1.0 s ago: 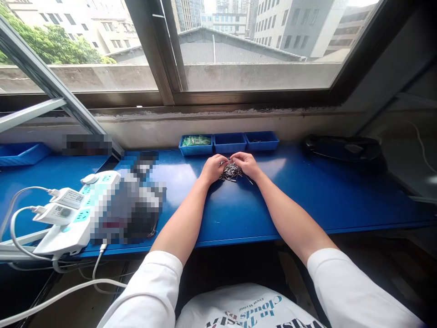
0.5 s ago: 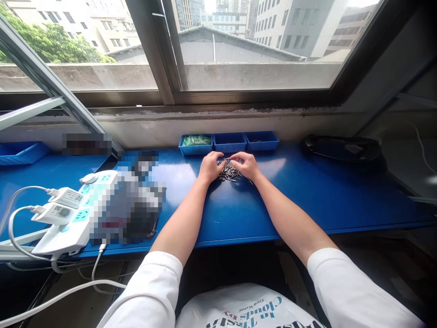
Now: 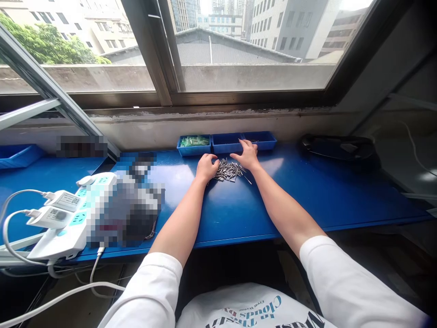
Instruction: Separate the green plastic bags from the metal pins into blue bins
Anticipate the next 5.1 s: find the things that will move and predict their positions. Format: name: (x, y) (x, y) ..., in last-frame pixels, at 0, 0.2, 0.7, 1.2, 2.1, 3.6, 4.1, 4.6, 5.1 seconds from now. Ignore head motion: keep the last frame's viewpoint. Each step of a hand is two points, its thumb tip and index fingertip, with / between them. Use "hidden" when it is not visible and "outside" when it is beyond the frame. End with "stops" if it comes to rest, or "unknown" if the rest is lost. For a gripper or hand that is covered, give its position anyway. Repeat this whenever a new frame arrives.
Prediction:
right hand: (231, 155)/(239, 140) (230, 157)/(239, 141) (234, 158)/(233, 154) (229, 165)/(228, 166) (229, 160)/(230, 163) (233, 154)/(238, 139) (233, 157)/(237, 142) (234, 160)/(233, 162) (230, 166)/(231, 166)

